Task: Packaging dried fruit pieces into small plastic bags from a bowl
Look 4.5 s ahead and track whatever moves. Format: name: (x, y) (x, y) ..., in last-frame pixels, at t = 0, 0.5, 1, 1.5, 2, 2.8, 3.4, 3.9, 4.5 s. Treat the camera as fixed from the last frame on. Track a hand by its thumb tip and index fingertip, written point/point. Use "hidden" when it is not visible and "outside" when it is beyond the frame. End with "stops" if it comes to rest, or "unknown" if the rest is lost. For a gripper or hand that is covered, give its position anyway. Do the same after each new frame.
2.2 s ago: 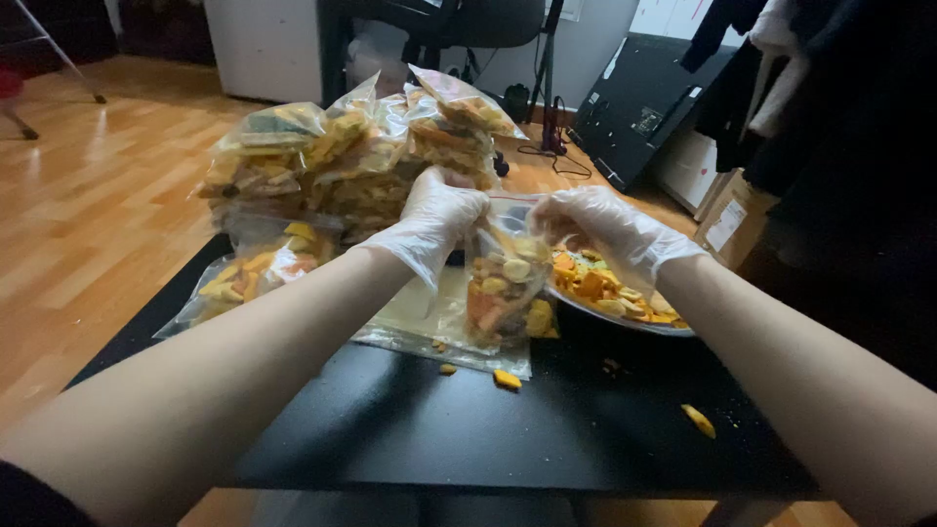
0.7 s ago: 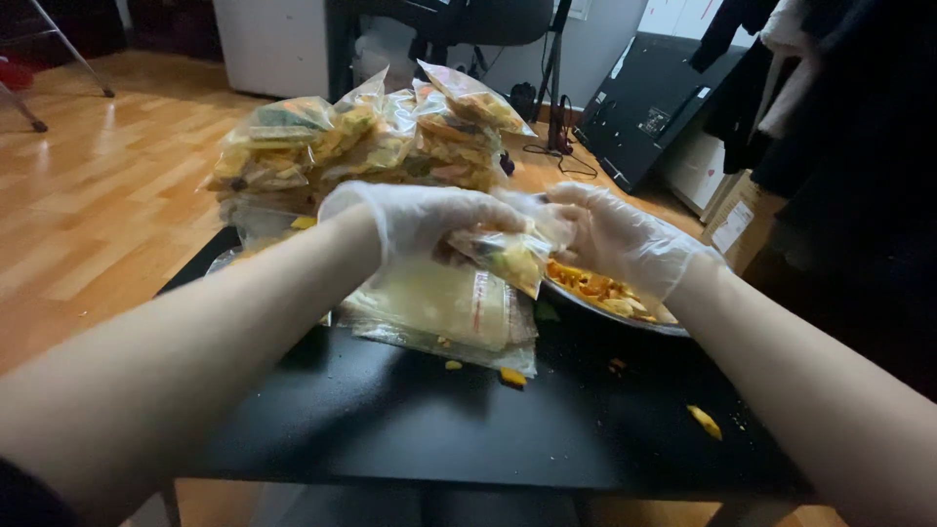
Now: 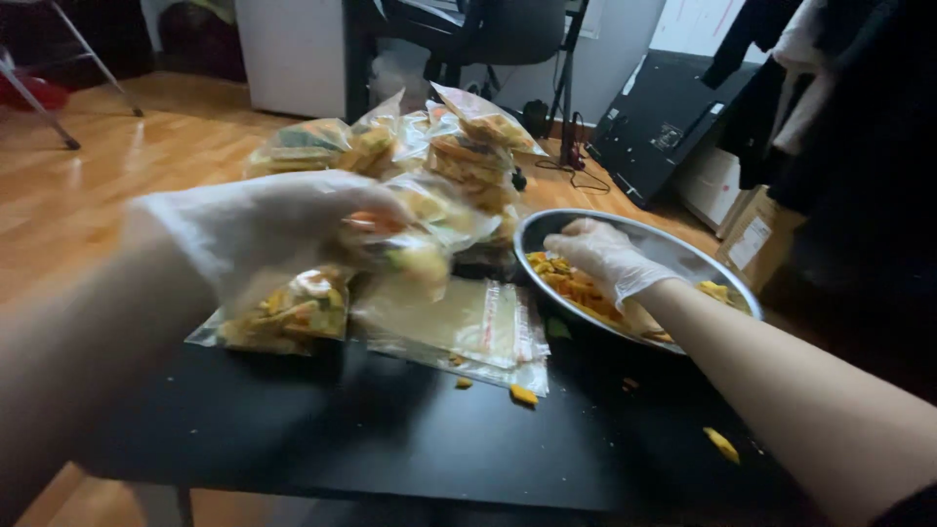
clear zip bag of mixed dried fruit: (417, 231) (267, 269) (277, 267) stops
left hand: (410, 224)/(413, 226) (244, 262)/(249, 222) (263, 249)/(228, 184) (526, 251)/(520, 255) (499, 259)/(499, 267) stops
right hand: (535, 245)/(558, 226) (540, 257)/(550, 268) (540, 256)/(553, 268) (536, 253)/(548, 255) (538, 251)/(548, 252) (538, 253)/(549, 250) (539, 253)/(549, 257) (535, 254)/(548, 245) (539, 253)/(550, 247)

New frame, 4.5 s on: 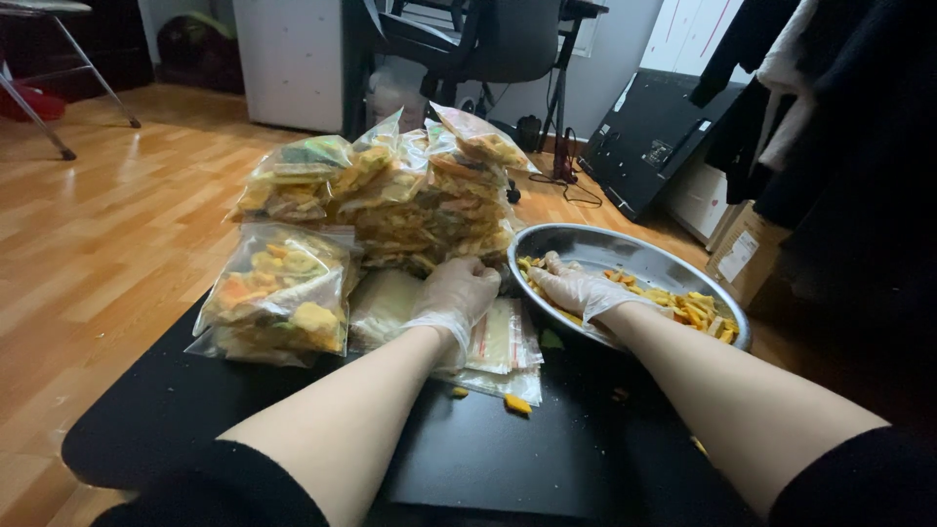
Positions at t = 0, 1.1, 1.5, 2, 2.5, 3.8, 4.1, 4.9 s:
clear zip bag with red seal line: (397, 309) (397, 309) (397, 309) (397, 309) (434, 327) (455, 315) (459, 321) (475, 322)
left hand: (493, 276)/(491, 287) (507, 332)/(461, 314) (517, 346)/(472, 306) (497, 310)/(469, 289) (482, 304)/(476, 298) (489, 273)/(481, 271) (483, 285)/(471, 281) (513, 285)/(501, 278)
right hand: (531, 267)/(543, 261) (532, 266)/(544, 262) (538, 263)/(544, 268) (530, 266)/(542, 264) (527, 263)/(533, 258) (483, 266)/(487, 276) (487, 266)/(491, 278) (480, 275)/(487, 266)

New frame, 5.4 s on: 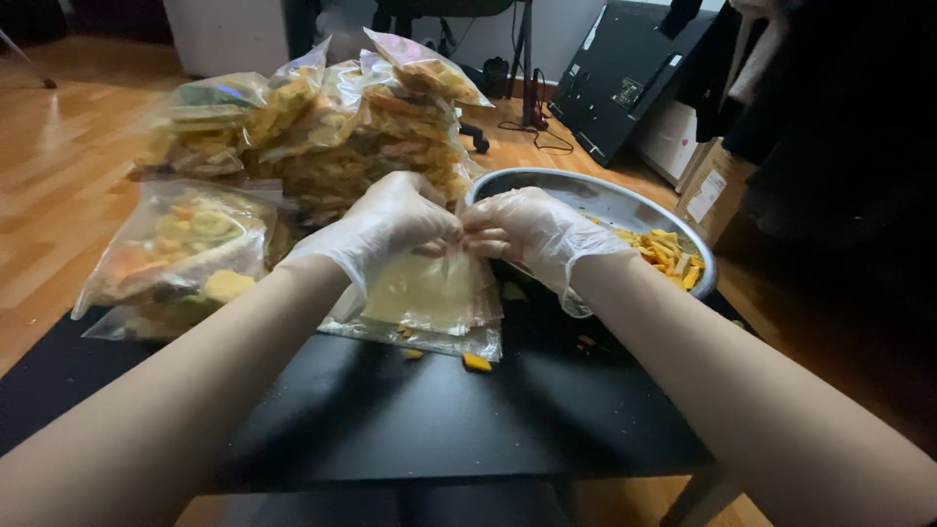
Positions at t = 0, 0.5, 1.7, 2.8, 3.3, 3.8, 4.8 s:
clear zip bag with red seal line: (417, 281) (414, 283) (414, 280) (416, 281) (425, 275) (419, 271) (433, 263)
left hand: (466, 245)/(451, 209) (463, 233)/(442, 208) (460, 224)/(442, 208) (450, 242)/(452, 221) (413, 211)/(429, 194) (433, 200)/(430, 191) (472, 274)/(488, 200)
right hand: (444, 220)/(455, 216) (456, 215)/(456, 217) (438, 232)/(446, 219) (439, 216)/(451, 219) (465, 232)/(473, 225) (440, 133)/(452, 180) (512, 123)/(448, 189)

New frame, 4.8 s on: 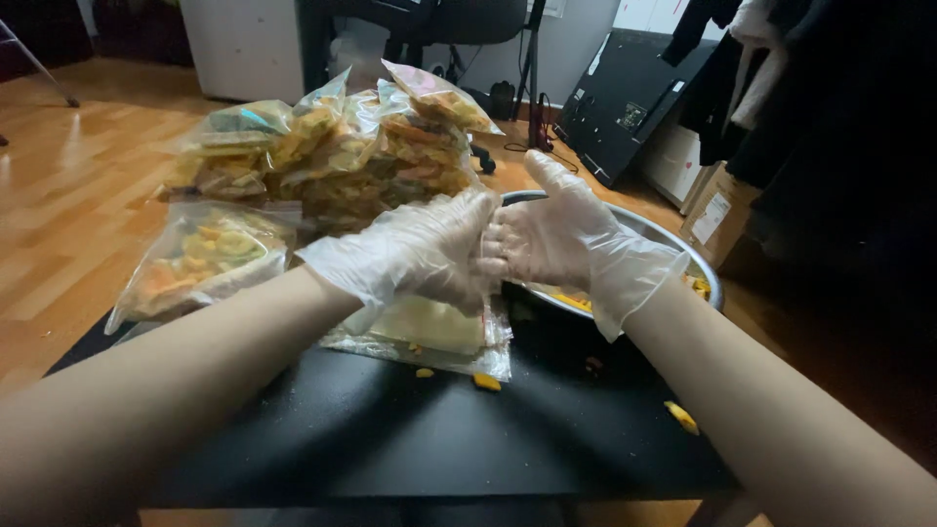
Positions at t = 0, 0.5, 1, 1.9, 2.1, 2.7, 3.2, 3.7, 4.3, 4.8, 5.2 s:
handful of dried fruit pieces: hidden hidden hidden (562, 234) (562, 226) (509, 177) hidden hidden hidden hidden hidden
handful of dried fruit pieces: hidden hidden hidden hidden hidden hidden hidden (560, 242) (541, 196) stops
left hand: (483, 292)/(498, 222) (504, 276)/(473, 233) (517, 295)/(513, 249) (540, 254)/(527, 219) (556, 243)/(540, 210) (562, 235)/(544, 212) (550, 233)/(531, 215) (537, 227)/(519, 215) (552, 212)/(534, 207) (550, 201)/(533, 200) (541, 204)/(524, 205)
right hand: (522, 151)/(461, 211) (589, 151)/(577, 193) (545, 199)/(550, 210) (552, 254)/(545, 232) (547, 245)/(545, 220) (505, 166)/(506, 172) (545, 191)/(542, 197) (539, 258)/(539, 230) (525, 192)/(511, 187) (508, 194)/(510, 177) (509, 189)/(517, 182)

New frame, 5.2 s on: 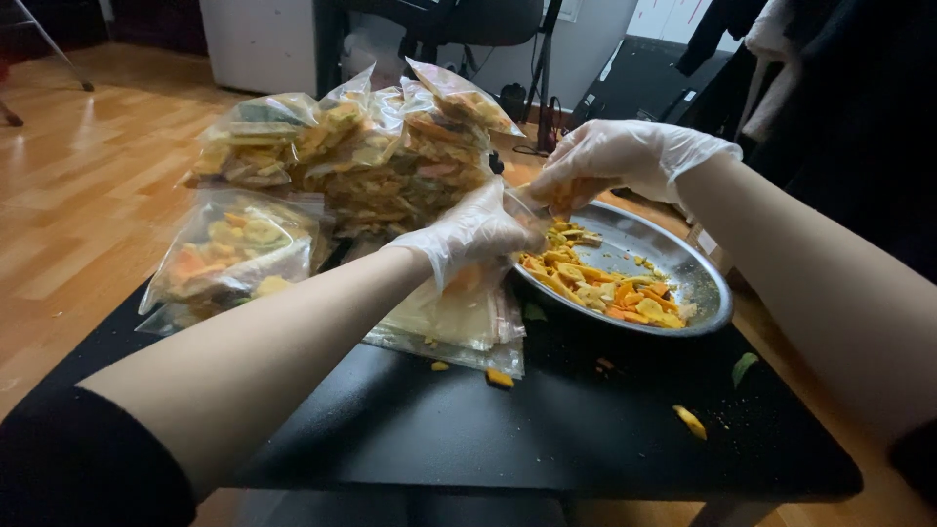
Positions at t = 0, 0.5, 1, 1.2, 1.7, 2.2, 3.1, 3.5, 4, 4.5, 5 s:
clear zip bag with red seal line: (470, 274) (469, 264) (468, 266) (469, 267) (465, 269) (467, 273) (490, 247) (478, 262) stops
handful of dried fruit pieces: hidden hidden hidden hidden hidden hidden hidden hidden hidden (568, 256) (589, 178)
left hand: (558, 208)/(541, 207) (539, 203)/(524, 205) (533, 202)/(518, 206) (533, 201)/(518, 205) (533, 196)/(518, 202) (534, 195)/(516, 202) (542, 208)/(510, 164) (551, 190)/(520, 165) (518, 176)/(522, 185) (531, 168)/(542, 187) (529, 177)/(527, 191)
right hand: (528, 191)/(535, 185) (553, 196)/(556, 196) (566, 251)/(565, 245) (567, 181)/(557, 167) (524, 249)/(545, 238) (517, 239)/(520, 242) (556, 260)/(568, 235) (573, 215)/(571, 199) (546, 131)/(539, 131) (528, 279)/(536, 240) (594, 193)/(582, 177)

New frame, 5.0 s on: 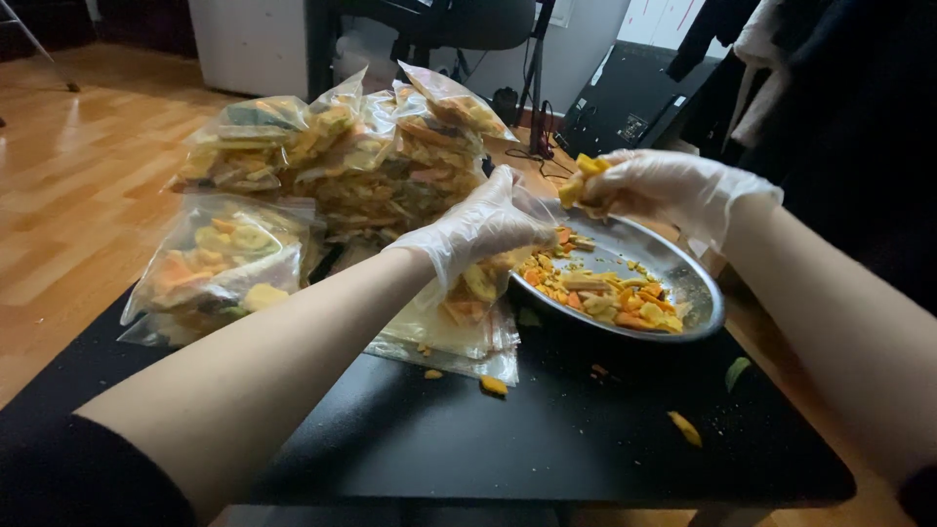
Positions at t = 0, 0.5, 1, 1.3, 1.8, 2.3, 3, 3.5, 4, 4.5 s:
clear zip bag with red seal line: (479, 271) (480, 268) (485, 262) (486, 262) (486, 256) (484, 253) stops
handful of dried fruit pieces: (584, 183) (536, 192) hidden hidden hidden hidden hidden hidden hidden hidden
left hand: (523, 182)/(521, 195) (530, 176)/(527, 187) (549, 178)/(533, 199) (550, 186)/(519, 206) (529, 230)/(511, 219) (511, 238)/(504, 245) (510, 261)/(493, 251) (494, 261)/(479, 231) (479, 275)/(475, 228) (532, 257)/(495, 211)
right hand: (589, 199)/(577, 183) (529, 182)/(519, 171) (540, 213)/(534, 202) (534, 196)/(524, 180) (518, 211)/(517, 199) (506, 211)/(505, 215) (514, 204)/(512, 214) (515, 201)/(513, 211) (513, 198)/(513, 206) (506, 199)/(517, 200)

